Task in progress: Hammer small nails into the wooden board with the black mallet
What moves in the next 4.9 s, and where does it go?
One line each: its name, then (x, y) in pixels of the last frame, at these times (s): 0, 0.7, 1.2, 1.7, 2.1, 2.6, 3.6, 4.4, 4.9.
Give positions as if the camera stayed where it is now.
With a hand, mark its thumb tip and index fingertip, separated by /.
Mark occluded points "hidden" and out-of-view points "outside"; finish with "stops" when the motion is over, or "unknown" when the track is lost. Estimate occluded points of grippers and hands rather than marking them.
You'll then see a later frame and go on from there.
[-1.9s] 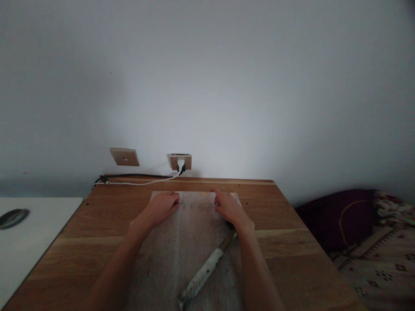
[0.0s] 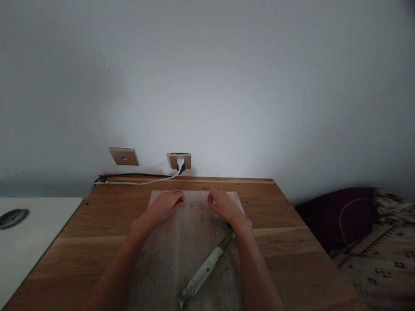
right hand: (213, 204)/(202, 191) (213, 204)/(203, 193) (213, 203)/(203, 194) (213, 204)/(203, 195) (213, 204)/(203, 195) (213, 203)/(203, 194) (211, 204)/(201, 194) (204, 209)/(197, 196) (201, 203)/(198, 204)

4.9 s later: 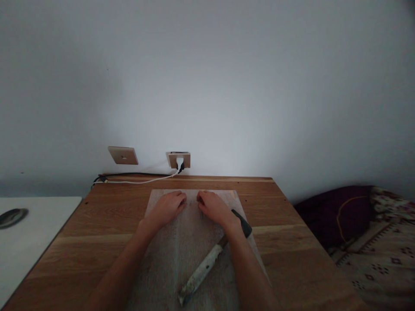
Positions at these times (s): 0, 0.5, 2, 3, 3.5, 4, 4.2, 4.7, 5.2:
pale wooden board: (192, 244) (192, 244) (192, 244) (192, 244) (192, 244) (195, 242) (195, 241) (134, 248) (148, 249)
left hand: (183, 204)/(183, 206) (184, 204)/(184, 206) (178, 202)/(182, 202) (185, 212)/(188, 213) (182, 195)/(187, 193) (166, 286)/(171, 266) (162, 293)/(164, 265) (70, 307)/(85, 284) (94, 304)/(97, 276)
right hand: (201, 202)/(197, 202) (194, 202)/(192, 202) (207, 200)/(202, 203) (198, 206)/(190, 201) (214, 192)/(208, 185) (251, 267)/(250, 254) (242, 270)/(244, 251) (194, 297)/(188, 274) (202, 284)/(200, 269)

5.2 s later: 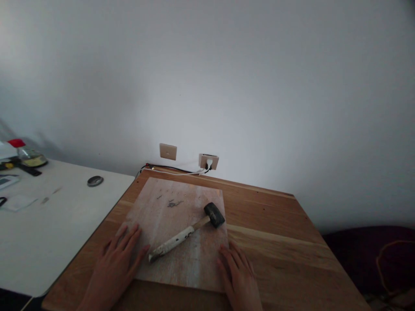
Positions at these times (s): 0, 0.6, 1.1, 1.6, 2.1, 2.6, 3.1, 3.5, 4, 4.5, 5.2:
black mallet with white handle: (188, 232) (188, 232) (261, 246) (300, 228) (273, 223) (308, 221) (279, 235) (283, 236) (289, 223) (287, 233) (284, 235)
pale wooden board: (178, 225) (213, 238) stops
left hand: (142, 249)/(142, 233) (182, 259)/(185, 242) (191, 238)/(194, 227) (201, 205)/(206, 203) (201, 203)/(205, 205) (226, 203)/(230, 203) (237, 206)/(241, 206) (236, 208)/(242, 208) (236, 208)/(242, 202) (220, 212)/(222, 208) (231, 205)/(234, 206)
right hand: (220, 262)/(218, 252) (253, 268)/(249, 252) (244, 247)/(239, 243) (275, 248)/(269, 243) (256, 241)/(252, 243) (285, 243)/(279, 239) (264, 249)/(258, 246) (263, 248)/(256, 247) (264, 235)/(257, 233) (266, 245)/(259, 243) (263, 246)/(256, 245)

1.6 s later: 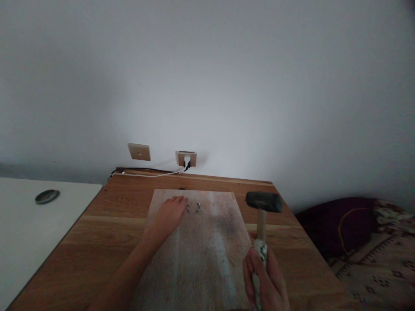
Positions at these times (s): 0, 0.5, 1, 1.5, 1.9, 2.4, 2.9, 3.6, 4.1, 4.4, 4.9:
black mallet with white handle: (261, 242) (239, 231) (269, 234) (245, 239) (245, 239) (244, 228) (247, 236) (244, 238) (245, 238) (245, 238) (234, 227)
left hand: (180, 208)/(186, 204) (180, 205)/(185, 206) (206, 201)/(210, 200) (218, 202)/(221, 202) (217, 204)/(223, 203) (218, 204)/(223, 197) (200, 211)/(203, 207) (211, 202)/(215, 203) (211, 203)/(214, 203) (212, 203)/(215, 203) (202, 202)/(206, 195)
right hand: (250, 245)/(247, 237) (235, 238)/(233, 238) (261, 236)/(256, 231) (244, 243)/(239, 239) (243, 242)/(238, 240) (242, 229)/(237, 227) (245, 239)/(240, 236) (242, 240)/(237, 239) (243, 240)/(237, 239) (243, 239)/(237, 239) (232, 231)/(228, 226)

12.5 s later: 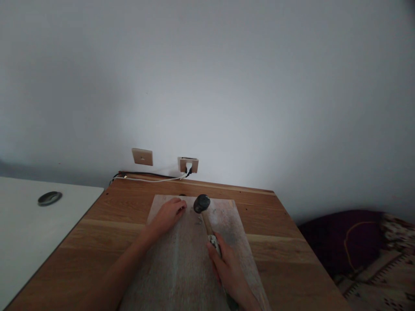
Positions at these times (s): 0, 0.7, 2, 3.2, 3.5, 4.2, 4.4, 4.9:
black mallet with white handle: (211, 236) hidden (224, 240) (196, 233) (193, 233) (218, 239) (211, 239) (188, 236)
left hand: (182, 209)/(185, 212) (183, 210)/(188, 201) (189, 215)/(192, 217) (177, 209)/(181, 198) (173, 212)/(173, 206) (181, 211)/(186, 211) (170, 208)/(173, 207) (170, 210)/(174, 199)

